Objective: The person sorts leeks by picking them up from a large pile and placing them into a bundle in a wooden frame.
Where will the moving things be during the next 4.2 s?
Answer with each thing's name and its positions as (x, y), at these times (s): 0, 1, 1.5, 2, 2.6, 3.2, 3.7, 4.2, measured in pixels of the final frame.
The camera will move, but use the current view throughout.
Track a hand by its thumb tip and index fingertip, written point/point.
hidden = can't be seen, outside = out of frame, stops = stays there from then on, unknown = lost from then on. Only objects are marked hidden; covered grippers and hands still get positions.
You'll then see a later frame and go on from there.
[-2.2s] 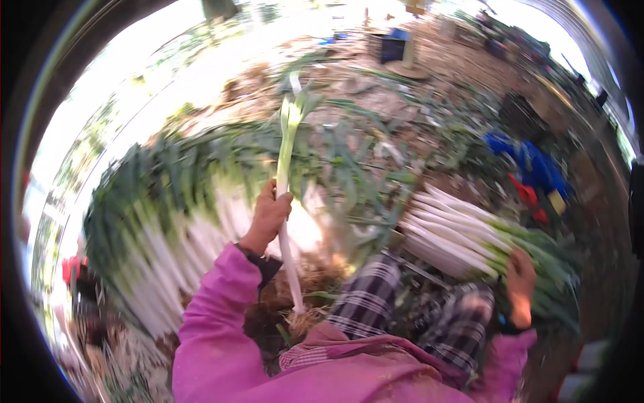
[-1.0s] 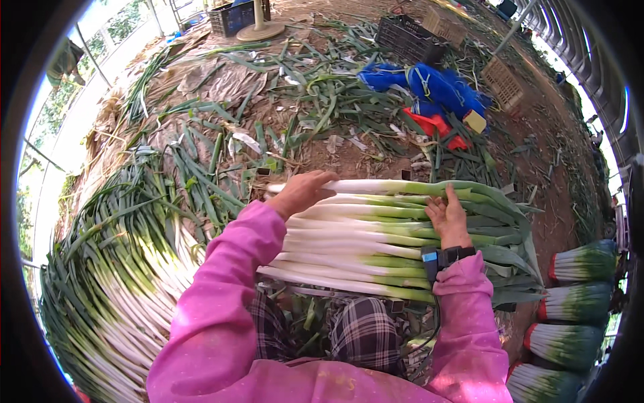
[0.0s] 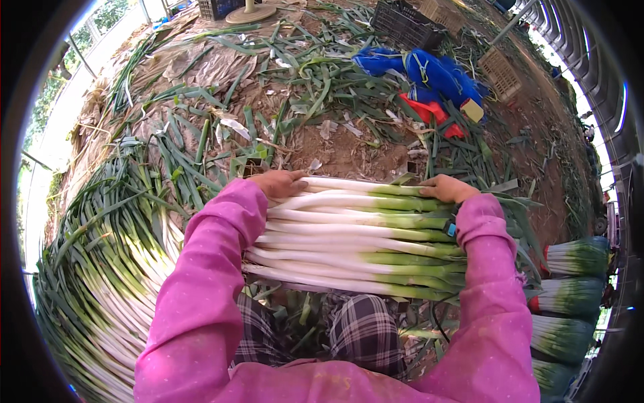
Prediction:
pair of leeks: hidden (101, 305) (101, 305) (101, 305) (101, 305) (107, 313) (103, 314) outside
left hand: (307, 182)/(306, 172) (141, 323)/(126, 328) (145, 321)/(127, 325) (136, 305)/(116, 315) (133, 304)/(120, 309) (135, 311)/(124, 314) (144, 322)/(134, 320) outside
right hand: (420, 188)/(421, 183) (470, 182)/(476, 164) (463, 234)/(473, 207) (468, 267)/(481, 243) (475, 288)/(489, 266) (463, 260)/(466, 241) (460, 269)/(461, 252) (148, 358)/(142, 339)

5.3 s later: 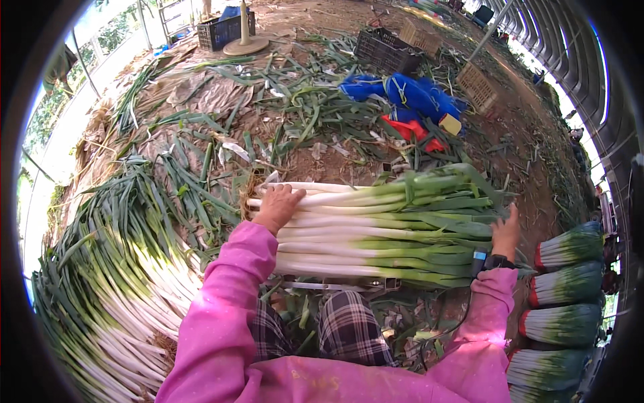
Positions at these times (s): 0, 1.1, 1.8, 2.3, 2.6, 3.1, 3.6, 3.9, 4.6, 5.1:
pair of leeks: (370, 196) (349, 196) (336, 199) (343, 198) (349, 201) (364, 197) stops
left hand: (288, 198)/(299, 191) (292, 194)/(288, 185) (290, 193)/(289, 186) (279, 200)/(277, 194) (298, 207)/(295, 192) (301, 203)/(297, 189) (306, 203)/(301, 188) (296, 202)/(293, 188) stops
right hand: (499, 207)/(507, 202) (390, 191)/(401, 191) (399, 188)/(406, 186) (405, 194)/(403, 187) (400, 199)/(400, 200) (469, 186)/(467, 181) (576, 224)/(579, 224) (496, 201)/(498, 195) (513, 202)/(514, 202) (461, 170)/(458, 162)

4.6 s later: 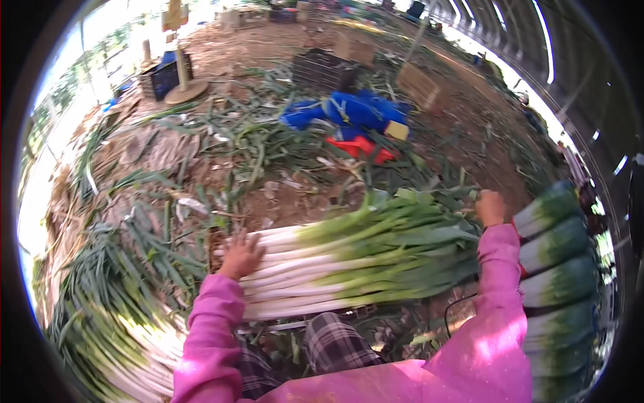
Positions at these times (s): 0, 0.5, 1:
right hand: (484, 199)/(485, 198) (423, 183)/(419, 174) (410, 200)/(415, 201)

